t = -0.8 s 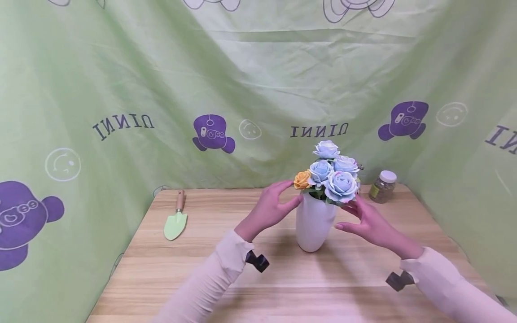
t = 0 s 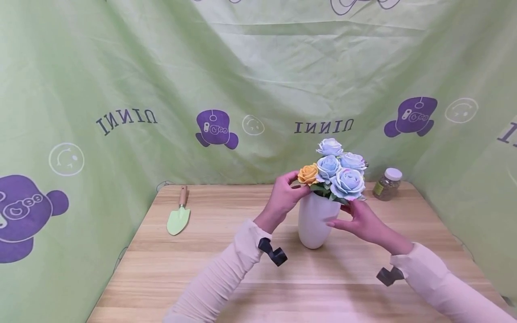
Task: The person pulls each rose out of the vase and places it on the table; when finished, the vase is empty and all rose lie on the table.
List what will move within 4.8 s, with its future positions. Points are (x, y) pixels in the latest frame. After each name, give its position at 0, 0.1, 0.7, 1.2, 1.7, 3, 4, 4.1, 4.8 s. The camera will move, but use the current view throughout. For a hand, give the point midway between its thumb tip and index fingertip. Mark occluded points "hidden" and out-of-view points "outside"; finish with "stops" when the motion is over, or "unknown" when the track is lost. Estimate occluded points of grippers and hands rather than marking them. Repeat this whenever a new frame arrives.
orange rose: (308, 175) (309, 174) (310, 166) (309, 162) (313, 157) (305, 155) (313, 154) (314, 155) (301, 143)
light blue rose: (330, 148) (330, 148) (330, 148) (330, 148) (330, 148) (330, 148) (330, 148) (330, 148) (324, 136)
left hand: (313, 182) (313, 180) (313, 173) (311, 168) (314, 163) (309, 160) (314, 159) (315, 160) (305, 149)

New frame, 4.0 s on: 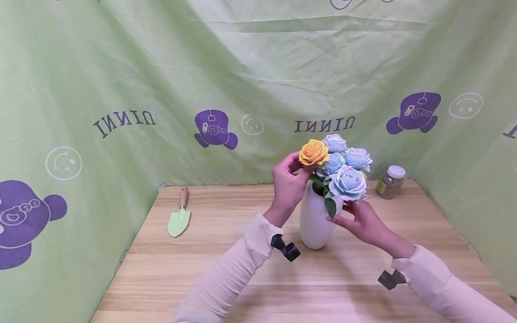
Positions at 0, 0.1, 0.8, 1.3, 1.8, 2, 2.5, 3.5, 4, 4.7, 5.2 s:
orange rose: (313, 153) (315, 154) (301, 143) (295, 141) (298, 147) (300, 149) (296, 148) (304, 152) (302, 151) (291, 144) (298, 147)
light blue rose: (334, 144) (334, 144) (324, 136) (316, 133) (314, 135) (312, 135) (312, 136) (307, 132) (297, 136) (280, 137) (289, 137)
left hand: (314, 159) (315, 159) (305, 149) (300, 148) (302, 153) (304, 156) (304, 152) (310, 157) (308, 157) (304, 151) (312, 159)

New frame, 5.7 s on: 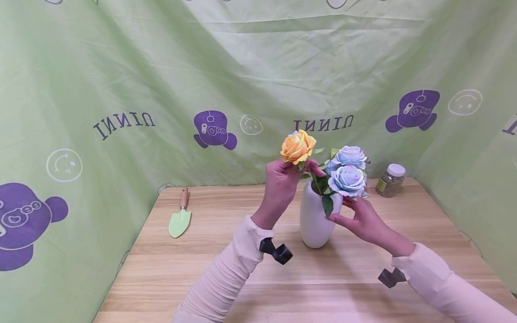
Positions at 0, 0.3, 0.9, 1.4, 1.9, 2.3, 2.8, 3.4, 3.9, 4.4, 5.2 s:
orange rose: (298, 147) (292, 146) (270, 124) (258, 100) (237, 88) (225, 109) (241, 146) (263, 174) (274, 194) (280, 204) (281, 212)
light blue rose: (291, 141) (294, 145) (301, 151) stops
left hand: (313, 160) (308, 157) (292, 136) (281, 114) (261, 98) (244, 115) (253, 154) (273, 185) (284, 206) (288, 216) (289, 226)

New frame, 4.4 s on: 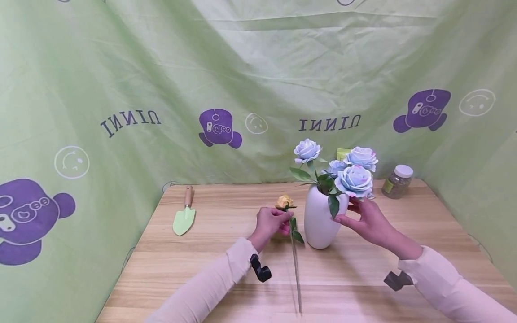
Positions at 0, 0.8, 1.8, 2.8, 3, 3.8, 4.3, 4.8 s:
orange rose: (284, 204) (286, 212) (285, 216) stops
light blue rose: (307, 151) (307, 151) (307, 151) (307, 151) (308, 153) (304, 160) (302, 160) (299, 159)
left hand: (293, 216) (294, 226) (288, 230) (298, 161) (302, 162) stops

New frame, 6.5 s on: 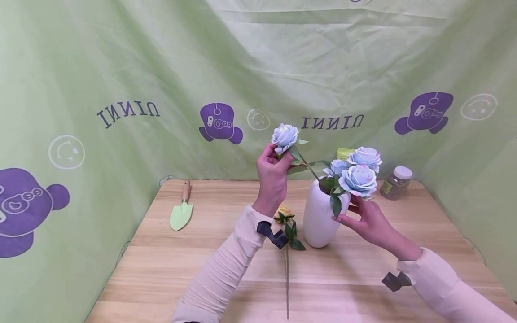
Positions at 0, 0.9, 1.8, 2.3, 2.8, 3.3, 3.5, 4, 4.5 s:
light blue rose: (285, 138) (265, 122) (241, 115) (229, 120) (228, 126) (246, 147) (256, 160) (271, 187) (268, 198)
left hand: (291, 143) (274, 127) (251, 117) (238, 121) (237, 129) (251, 155) (261, 169) (273, 197) (270, 208)

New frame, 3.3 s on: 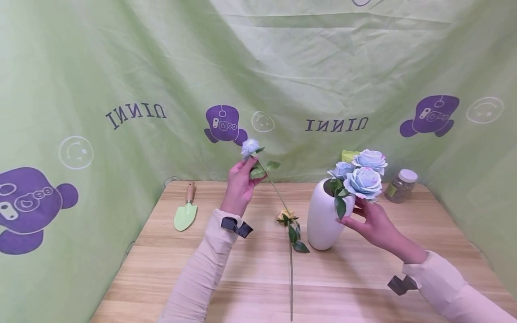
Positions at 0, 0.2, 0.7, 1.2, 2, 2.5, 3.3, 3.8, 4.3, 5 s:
light blue rose: (250, 148) (261, 161) (275, 189) (272, 199) (271, 210) (272, 213) stops
left hand: (256, 156) (265, 171) (277, 198) (274, 210) (272, 221) (273, 225) (269, 230) (264, 228) (274, 200) (312, 176)

